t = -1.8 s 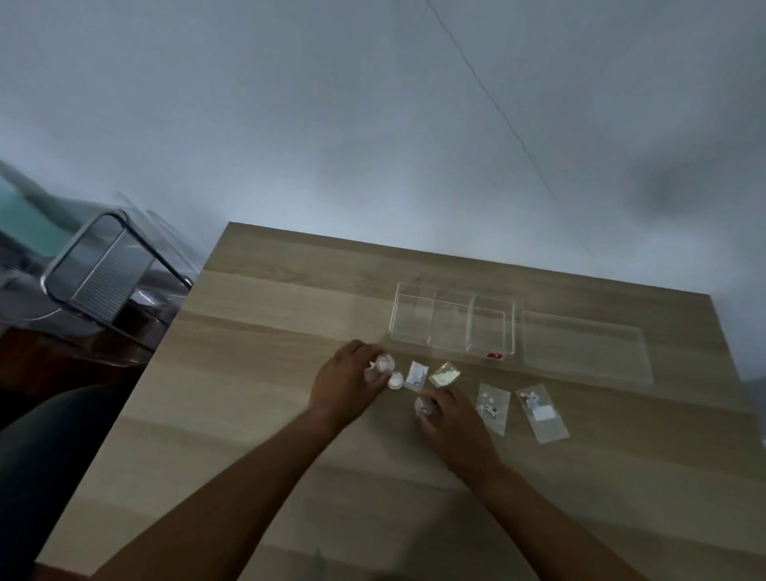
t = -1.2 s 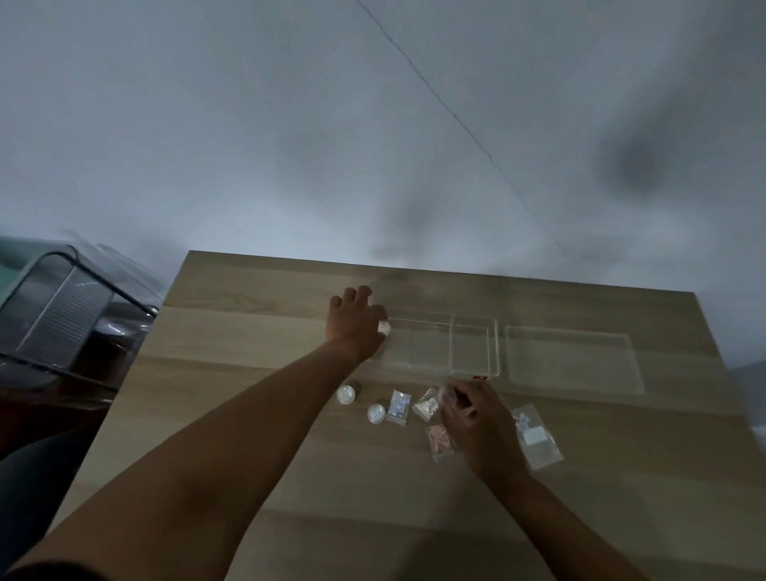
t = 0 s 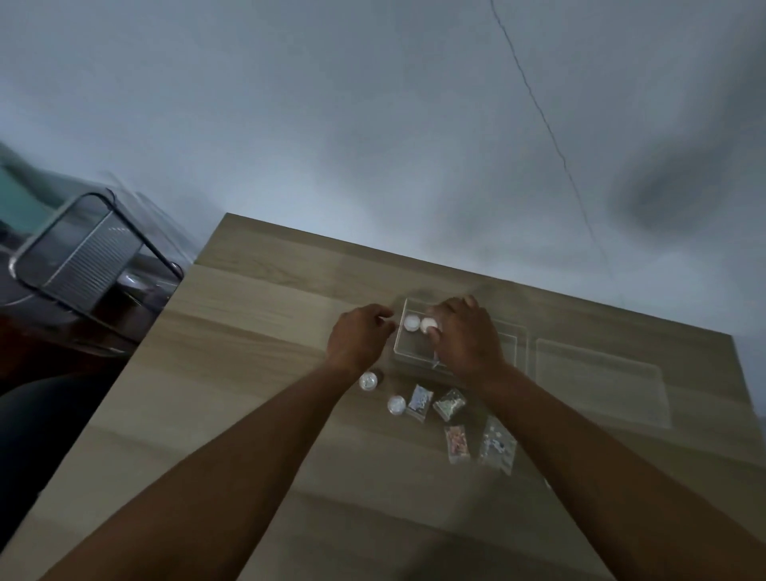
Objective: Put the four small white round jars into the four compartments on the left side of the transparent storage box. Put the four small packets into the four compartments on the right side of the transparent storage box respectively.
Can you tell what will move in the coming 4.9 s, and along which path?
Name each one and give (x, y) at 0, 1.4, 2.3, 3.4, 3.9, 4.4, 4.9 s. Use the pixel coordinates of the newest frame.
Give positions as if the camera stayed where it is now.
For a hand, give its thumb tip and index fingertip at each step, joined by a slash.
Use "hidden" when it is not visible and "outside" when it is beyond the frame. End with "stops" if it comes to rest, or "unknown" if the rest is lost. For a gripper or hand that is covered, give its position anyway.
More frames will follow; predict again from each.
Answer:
small white round jar: (369, 381) (415, 341) (408, 344) stops
small white round jar: (396, 405) (458, 387) (425, 340) (425, 346) stops
small bluish-white packet: (419, 401) (419, 401) (419, 401) (420, 402) (420, 408) (404, 415) (400, 403)
small pale yellow packet: (449, 405) (449, 405) (449, 405) (449, 405) (449, 405) (443, 413) (436, 417)
small orange packet: (456, 442) (456, 442) (456, 442) (456, 440) (445, 434) (444, 401) (437, 406)
left hand: (392, 321)/(391, 311) (416, 333)/(420, 325) (391, 331)/(395, 324) (413, 387)/(407, 382) (415, 413)/(415, 410) (397, 423)/(390, 414) (391, 410)/(388, 422)
right hand: (430, 326)/(430, 311) (455, 394)/(458, 374) (423, 344)/(429, 330) (467, 436)/(466, 446) (452, 437)/(454, 437) (453, 398)/(458, 393) (444, 405)/(444, 406)

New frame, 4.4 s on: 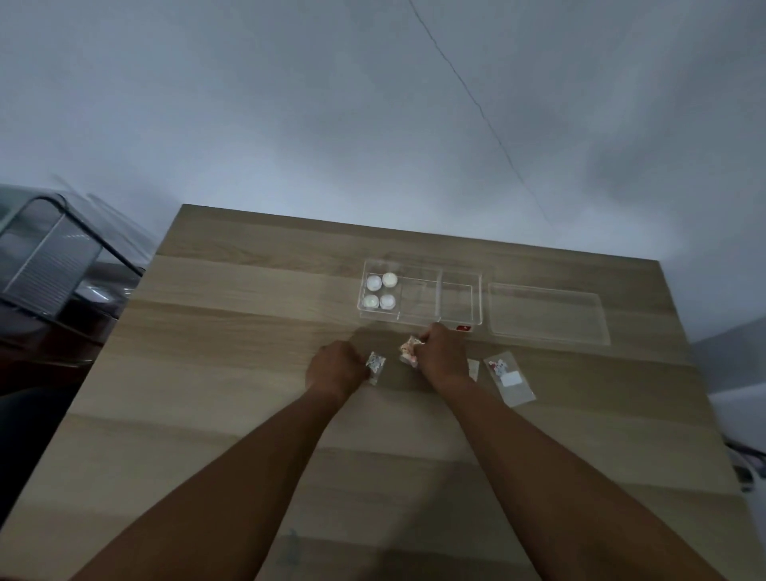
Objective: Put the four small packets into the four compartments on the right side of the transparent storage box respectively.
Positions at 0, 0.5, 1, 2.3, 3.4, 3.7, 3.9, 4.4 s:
small bluish-white packet: (375, 365) (369, 354) (420, 293) (422, 303) hidden hidden hidden hidden
small pale yellow packet: (409, 357) (402, 360) (450, 351) (420, 291) hidden hidden hidden hidden
small orange packet: (410, 349) (404, 353) (450, 344) (418, 289) (413, 298) stops
clear packet of beads: (473, 370) (473, 370) (473, 370) (473, 370) (473, 370) (470, 377) (473, 381) (464, 399)
left hand: (368, 372)/(362, 366) (360, 360)/(359, 370) (406, 291)/(407, 295) (362, 278)/(357, 264) (455, 335)/(447, 340) (464, 373)/(432, 350) (458, 377)/(438, 352) (449, 392)/(446, 389)
right hand: (416, 343)/(421, 339) (409, 349)/(409, 350) (453, 342)/(451, 335) (422, 286)/(424, 278) (520, 318)/(519, 325) (510, 372)/(522, 371) (505, 383)/(524, 376) (518, 386)/(518, 392)

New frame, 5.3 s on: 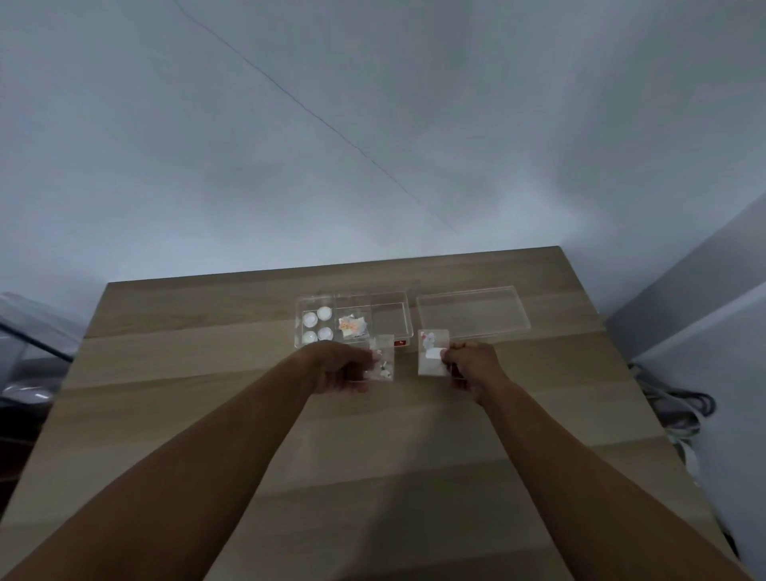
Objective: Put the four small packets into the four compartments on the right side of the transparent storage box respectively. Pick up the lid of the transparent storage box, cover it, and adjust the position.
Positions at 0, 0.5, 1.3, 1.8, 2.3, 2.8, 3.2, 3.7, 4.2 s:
clear packet of beads: (379, 358) (377, 305) (400, 322) hidden hidden hidden hidden hidden hidden
clear packet with white label: (433, 352) (437, 332) (444, 315) (389, 315) (383, 324) (390, 324) stops
transparent storage box lid: (473, 313) (473, 313) (473, 313) (473, 313) (473, 313) (473, 313) (472, 311) (479, 310) (416, 288)
left hand: (379, 363)/(375, 363) (379, 311)/(375, 312) (392, 308)/(384, 312) (301, 317)/(289, 300) (294, 325)/(292, 312) (377, 284)/(386, 279) (467, 327)/(436, 299) (458, 326)/(435, 307) (364, 300)/(351, 277)
right hand: (441, 356)/(441, 350) (444, 336)/(444, 330) (454, 321)/(452, 314) (400, 310)/(396, 304) (399, 311)/(396, 311) (464, 298)/(462, 296) (516, 316)/(524, 304) (514, 329)/(526, 323) (467, 306)/(471, 302)

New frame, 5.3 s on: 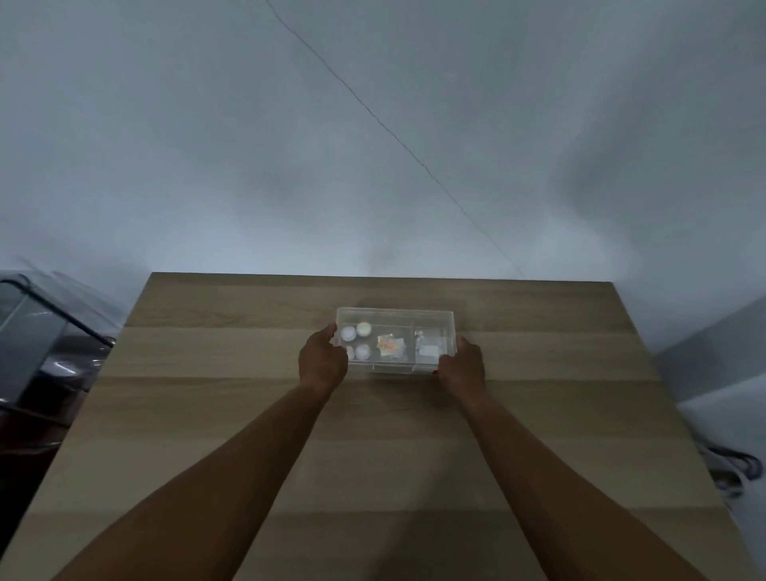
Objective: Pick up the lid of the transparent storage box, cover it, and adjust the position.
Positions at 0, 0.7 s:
left hand: (341, 350)/(339, 327) (351, 363)/(333, 332)
right hand: (446, 361)/(446, 339) (449, 368)/(463, 339)

